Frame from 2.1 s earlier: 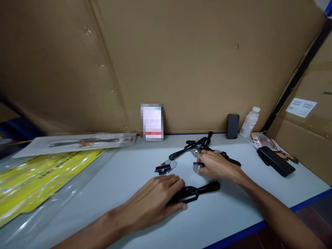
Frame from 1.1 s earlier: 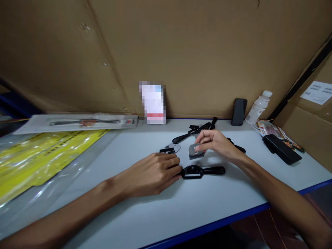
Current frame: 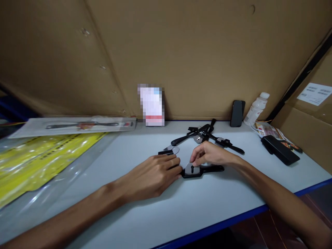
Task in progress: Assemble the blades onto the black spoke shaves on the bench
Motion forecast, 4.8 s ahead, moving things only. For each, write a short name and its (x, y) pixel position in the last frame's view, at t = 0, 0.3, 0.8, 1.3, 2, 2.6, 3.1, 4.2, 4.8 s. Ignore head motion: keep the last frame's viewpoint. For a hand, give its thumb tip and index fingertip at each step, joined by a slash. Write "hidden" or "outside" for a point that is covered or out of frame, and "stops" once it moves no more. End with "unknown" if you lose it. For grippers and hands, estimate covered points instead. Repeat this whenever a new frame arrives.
black spokeshave cap plate: (165, 153) (165, 153) (165, 153) (165, 153) (166, 155) (168, 154) (172, 153) (192, 171) (193, 171)
left hand: (181, 172)/(178, 176) (181, 173)/(184, 174) (180, 172)/(184, 175) (180, 173)/(184, 174) (160, 145)/(167, 147) (163, 152)/(172, 148) (172, 150)/(176, 148) (183, 179)/(183, 169) (181, 174)/(185, 170)
right hand: (192, 167)/(192, 165) (193, 168)/(193, 166) (194, 166)/(194, 166) (194, 151)/(196, 153) (205, 139)/(200, 139) (196, 148)/(194, 147) (193, 144)/(191, 149) (198, 164)/(199, 167) (208, 133)/(207, 136)

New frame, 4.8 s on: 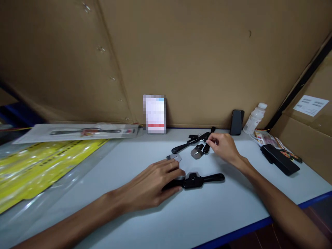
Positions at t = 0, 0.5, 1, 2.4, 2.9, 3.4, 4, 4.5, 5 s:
small silver screw: hidden hidden (205, 153) (206, 157) (190, 174) (191, 174) (192, 175) (190, 174) (189, 176)
right hand: (208, 141)/(207, 144) (216, 151)/(212, 152) (206, 155)/(205, 150) (209, 157)/(207, 158) (193, 174)/(191, 178) (192, 172)/(192, 178) (191, 173)/(194, 175) (189, 172)/(185, 172) (188, 175)/(199, 184)

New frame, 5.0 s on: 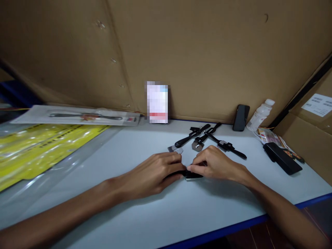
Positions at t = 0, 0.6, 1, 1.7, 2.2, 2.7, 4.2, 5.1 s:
black spokeshave body: (194, 174) (194, 174) (193, 174) (195, 172) (194, 173) (192, 173) (190, 164) (188, 163)
black spokeshave cap plate: (193, 174) (193, 174) (193, 174) (193, 174) (194, 171) (193, 171) (190, 164) (188, 164)
left hand: (182, 171)/(183, 176) (182, 171)/(185, 175) (182, 172)/(184, 176) (182, 171)/(187, 174) (182, 172)/(186, 174) (181, 171)/(187, 171) (180, 164)/(193, 156) (180, 163)/(189, 158)
right hand: (190, 167)/(200, 177) (192, 166)/(199, 176) (190, 165)/(197, 176) (198, 154)/(205, 165) (202, 165)/(208, 173) (196, 181)/(197, 168) (192, 162)/(192, 158) (190, 158)/(190, 155)

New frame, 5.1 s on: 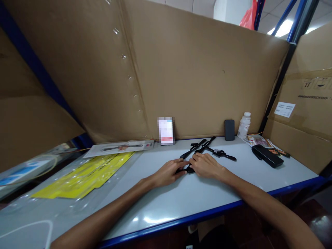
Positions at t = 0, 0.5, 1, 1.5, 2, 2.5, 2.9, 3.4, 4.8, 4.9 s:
black spokeshave body: (190, 170) (190, 170) (193, 168) (193, 168) (194, 168) (194, 165) (229, 137) (227, 143) hidden hidden
black spokeshave cap plate: (190, 169) (190, 169) (193, 168) (193, 168) (194, 168) (194, 164) (229, 136) (228, 143) hidden hidden
left hand: (185, 171)/(191, 167) (185, 170)/(190, 167) (185, 170)/(192, 165) (187, 171)/(187, 169) (187, 171)/(188, 171) (187, 168)/(190, 166) (177, 153)/(179, 145) (180, 159)/(183, 157) (181, 165)/(187, 163) (181, 164)/(187, 162)
right hand: (191, 165)/(192, 164) (192, 166)/(191, 164) (203, 155)/(203, 157) (201, 172)/(198, 167) (204, 171)/(199, 168) (201, 167)/(200, 165) (234, 142)/(232, 142) (232, 148)/(232, 146) unknown

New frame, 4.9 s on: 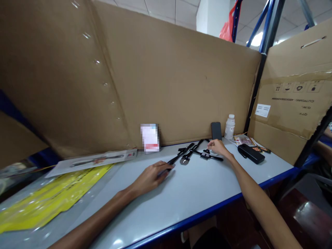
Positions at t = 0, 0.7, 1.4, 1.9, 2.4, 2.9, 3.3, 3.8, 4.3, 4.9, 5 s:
black spokeshave body: (205, 156) (205, 156) (190, 170) (177, 178) (178, 178) (177, 176) (177, 177) (176, 171) (178, 168) (178, 170) (177, 170)
slotted steel blade: (204, 154) (199, 161) (192, 169) (181, 176) (182, 177) (181, 175) (182, 177) (183, 177) (203, 155) (201, 161) (201, 161)
left hand: (167, 171)/(174, 168) (170, 173)/(176, 167) (173, 174)/(179, 168) (178, 185)/(178, 177) (177, 183)/(178, 177) (177, 183)/(179, 175) (178, 183)/(180, 175) (177, 184)/(180, 176) (175, 182)/(178, 174) stops
right hand: (206, 150)/(206, 148) (205, 160)/(205, 155) (195, 175)/(191, 169) (184, 183)/(181, 176) (184, 177)/(181, 176) (184, 177)/(182, 175) (184, 173)/(183, 173) (184, 178)/(185, 176) (204, 154)/(204, 153) (203, 155)/(201, 156) (201, 149)/(198, 150)

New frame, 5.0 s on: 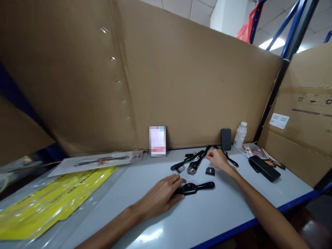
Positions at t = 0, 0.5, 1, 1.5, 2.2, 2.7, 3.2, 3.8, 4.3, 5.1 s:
slotted steel blade: (210, 172) (210, 172) (210, 172) (210, 172) (210, 172) (210, 172) (210, 172) (210, 172) (210, 172) (208, 165)
small silver screw: hidden hidden (201, 157) (209, 158) (209, 158) (209, 160) (192, 178) (202, 171) (201, 168) (201, 168)
right hand: (209, 157)/(206, 158) (197, 159)/(198, 157) (201, 157)/(201, 159) (212, 157)/(208, 157) (210, 159)/(208, 157) (211, 160)/(209, 161) (194, 180)/(194, 179) (204, 171)/(203, 171) (216, 158)/(215, 158) (209, 168)/(207, 167)

